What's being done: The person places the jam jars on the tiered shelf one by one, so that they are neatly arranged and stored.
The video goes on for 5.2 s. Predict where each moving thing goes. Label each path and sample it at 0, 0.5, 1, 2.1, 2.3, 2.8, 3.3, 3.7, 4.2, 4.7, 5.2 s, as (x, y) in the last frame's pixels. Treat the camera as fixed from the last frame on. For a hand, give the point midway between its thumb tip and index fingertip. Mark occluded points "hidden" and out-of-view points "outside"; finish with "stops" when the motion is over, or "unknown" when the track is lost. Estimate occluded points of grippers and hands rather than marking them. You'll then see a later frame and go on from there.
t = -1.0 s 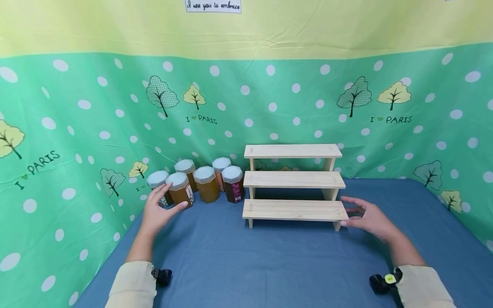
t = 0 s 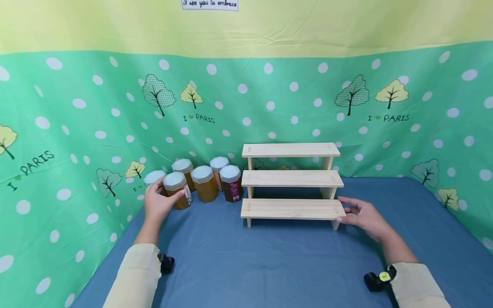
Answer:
amber jam jar with white lid and floral label: (178, 191) (181, 191) (184, 191) (186, 200) (187, 201) (194, 199) (202, 196) (209, 192) (222, 188) (239, 187) (253, 186)
left hand: (168, 184) (170, 184) (174, 184) (175, 190) (178, 190) (185, 188) (192, 184) (200, 180) (213, 175) (231, 174) (247, 173)

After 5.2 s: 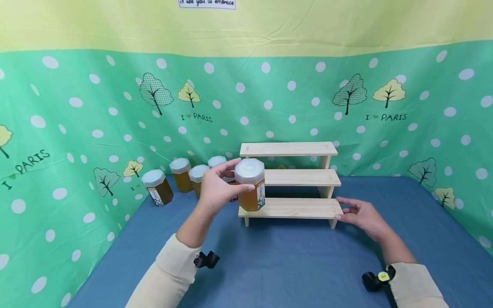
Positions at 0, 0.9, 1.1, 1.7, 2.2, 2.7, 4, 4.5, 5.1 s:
amber jam jar with white lid and floral label: (250, 185) (261, 181) (263, 179) (272, 169) (279, 159) (285, 150) (291, 135) (301, 132) (305, 130)
left hand: (244, 171) (256, 168) (258, 165) (268, 154) (273, 145) (279, 136) (285, 126) (293, 133) (297, 133)

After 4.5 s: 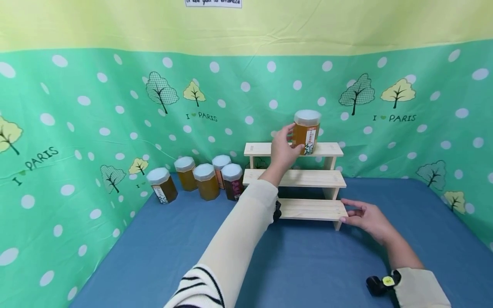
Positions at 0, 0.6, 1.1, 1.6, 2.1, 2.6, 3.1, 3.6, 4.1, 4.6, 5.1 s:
left hand: (298, 133) (302, 133) (299, 139) (293, 144) (285, 151) (280, 157) (274, 167) (263, 173) (244, 176) (225, 178) (204, 179)

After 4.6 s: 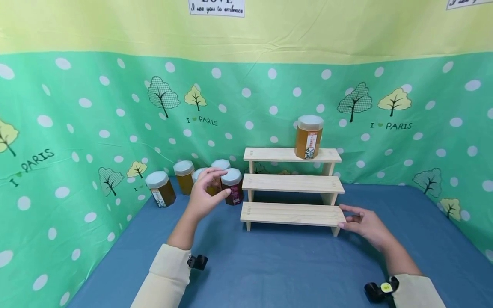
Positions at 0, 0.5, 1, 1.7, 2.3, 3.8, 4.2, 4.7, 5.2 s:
golden jam jar with white lid: (206, 185) (206, 185) (206, 185) (206, 185) (206, 186) (206, 198) (206, 199) (207, 199) (210, 195)
left hand: (225, 182) (204, 183) (195, 181) (194, 180) (195, 179) (198, 191) (199, 193) (199, 192) (201, 188)

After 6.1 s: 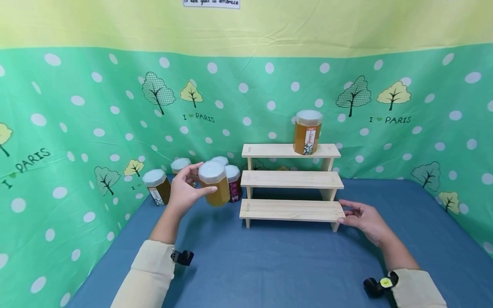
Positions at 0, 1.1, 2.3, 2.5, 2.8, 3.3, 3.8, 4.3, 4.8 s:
golden jam jar with white lid: (215, 184) (231, 172) (244, 160) (245, 155) (248, 149) (250, 142) (254, 137) (259, 134) (260, 133)
left hand: (206, 175) (224, 161) (237, 147) (238, 142) (241, 136) (243, 128) (246, 126) (251, 123) (252, 123)

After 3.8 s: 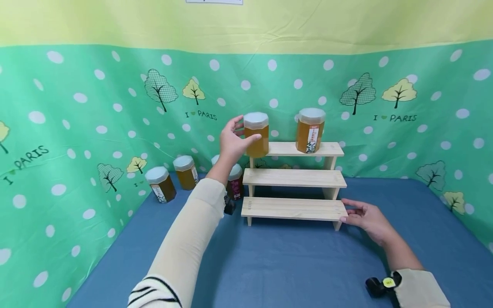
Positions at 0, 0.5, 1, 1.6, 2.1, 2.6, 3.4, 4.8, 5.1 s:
left hand: (248, 123) (253, 121) (254, 121) (248, 132) (245, 144) (237, 154) (217, 170) (158, 174) (147, 177)

